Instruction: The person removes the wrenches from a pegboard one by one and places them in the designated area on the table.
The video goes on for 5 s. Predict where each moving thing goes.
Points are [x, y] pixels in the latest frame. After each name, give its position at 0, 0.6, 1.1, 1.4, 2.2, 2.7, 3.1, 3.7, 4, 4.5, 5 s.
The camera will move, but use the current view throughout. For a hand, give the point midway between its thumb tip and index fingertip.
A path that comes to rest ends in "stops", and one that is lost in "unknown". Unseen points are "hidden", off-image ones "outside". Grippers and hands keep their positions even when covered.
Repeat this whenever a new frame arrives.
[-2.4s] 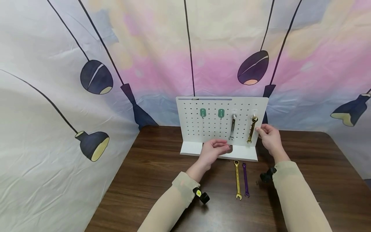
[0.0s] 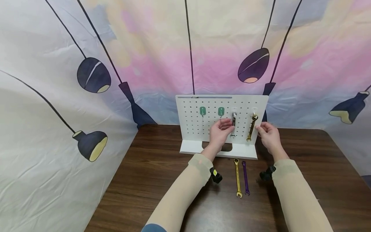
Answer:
silver wrench: [234, 126] [234, 126] [234, 127] [234, 129] [233, 133] [233, 135] stops
left hand: [229, 124] [230, 126] [231, 128] [231, 131] [230, 139] [230, 140] [232, 142] stops

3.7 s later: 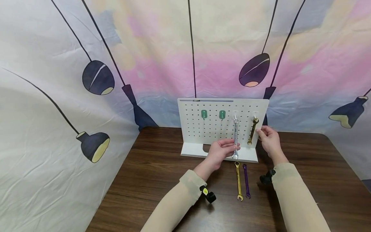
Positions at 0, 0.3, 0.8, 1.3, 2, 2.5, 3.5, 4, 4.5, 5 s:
silver wrench: [236, 139] [236, 139] [236, 139] [236, 139] [236, 138] [236, 138] [236, 141] [233, 146] [230, 153] [228, 161]
left hand: [233, 144] [233, 144] [234, 145] [234, 145] [234, 145] [234, 144] [234, 147] [231, 153] [229, 160] [226, 167]

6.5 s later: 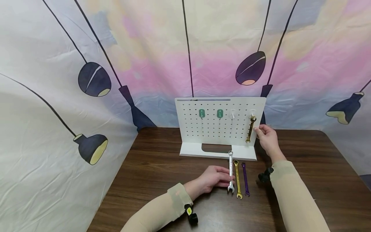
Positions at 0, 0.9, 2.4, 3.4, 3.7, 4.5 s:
silver wrench: [231, 171] [230, 177] stops

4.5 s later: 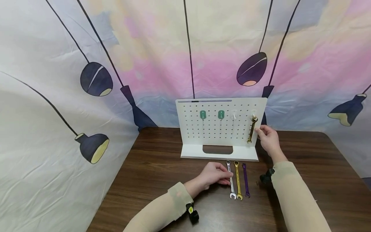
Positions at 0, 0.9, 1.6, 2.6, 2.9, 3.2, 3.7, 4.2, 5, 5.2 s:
large gold wrench: [252, 130] [252, 130] [252, 130] [252, 130] [253, 132] [253, 133] [255, 135] [255, 137] stops
left hand: [227, 175] [241, 140] [247, 132] [249, 133] [251, 134] [251, 135] [251, 140] [252, 143] stops

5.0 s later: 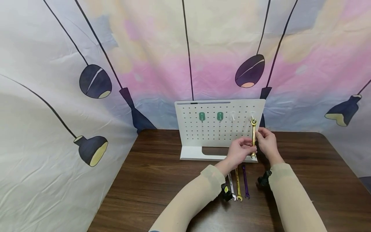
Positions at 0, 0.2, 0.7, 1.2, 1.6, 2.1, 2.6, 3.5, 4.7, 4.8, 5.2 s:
large gold wrench: [254, 139] [254, 139] [255, 140] [254, 140] [254, 140] [255, 139] [255, 138] [240, 146] [224, 171] [224, 173] [223, 178]
left hand: [252, 145] [252, 145] [253, 146] [253, 146] [254, 146] [253, 145] [254, 145] [238, 153] [222, 177] [222, 179] [221, 184]

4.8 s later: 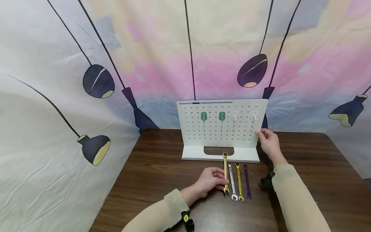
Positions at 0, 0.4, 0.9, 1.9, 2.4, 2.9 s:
large gold wrench: [225, 173] [224, 178] stops
left hand: [224, 179] [222, 184] [222, 185] stops

